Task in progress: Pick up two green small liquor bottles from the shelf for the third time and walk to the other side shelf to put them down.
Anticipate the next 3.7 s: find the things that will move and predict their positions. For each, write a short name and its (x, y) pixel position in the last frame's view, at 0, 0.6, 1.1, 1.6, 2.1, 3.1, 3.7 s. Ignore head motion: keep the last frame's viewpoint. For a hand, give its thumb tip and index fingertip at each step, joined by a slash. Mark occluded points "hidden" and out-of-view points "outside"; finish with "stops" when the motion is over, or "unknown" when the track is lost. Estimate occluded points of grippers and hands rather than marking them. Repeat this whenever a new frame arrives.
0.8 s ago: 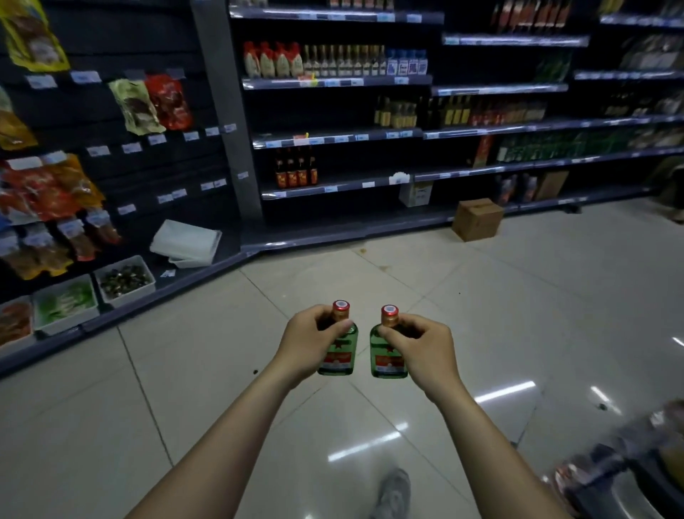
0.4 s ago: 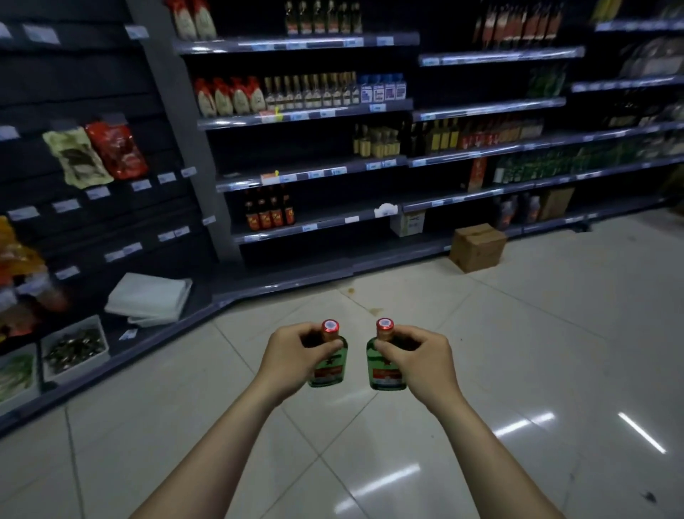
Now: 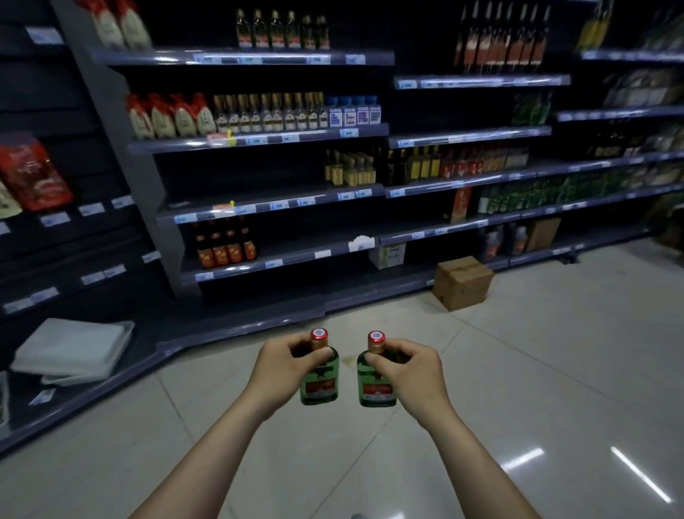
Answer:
small green liquor bottle with red cap: (318, 373) (388, 220) (392, 160) (357, 102) (324, 36) (311, 38) (310, 37)
small green liquor bottle with red cap: (376, 376) (414, 222) (408, 158) (373, 100) (340, 40) (328, 37) (326, 38)
left hand: (330, 351)/(327, 350) (390, 206)/(389, 206) (391, 149)/(392, 150) (359, 88)/(359, 91) (328, 19)/(320, 29) (316, 21)/(314, 16) (314, 20)/(313, 16)
right hand: (366, 357)/(370, 348) (406, 212)/(410, 205) (401, 150)/(402, 148) (368, 89)/(369, 87) (335, 25)/(337, 25) (324, 23)/(326, 27) (322, 24)/(325, 27)

